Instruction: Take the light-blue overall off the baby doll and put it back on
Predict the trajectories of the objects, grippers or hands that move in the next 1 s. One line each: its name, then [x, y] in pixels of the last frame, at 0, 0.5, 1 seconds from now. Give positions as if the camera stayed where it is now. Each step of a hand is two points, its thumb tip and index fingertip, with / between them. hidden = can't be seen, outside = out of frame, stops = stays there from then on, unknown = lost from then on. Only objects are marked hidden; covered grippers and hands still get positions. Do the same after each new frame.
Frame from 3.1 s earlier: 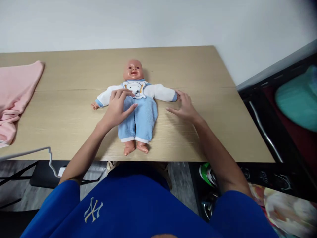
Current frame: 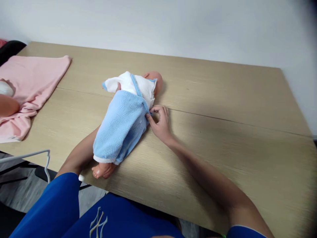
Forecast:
baby doll in light-blue overall: [130, 111] [135, 113] [142, 116]
right hand: [147, 114]/[150, 114] [165, 146]/[167, 143] [175, 141]/[176, 139]

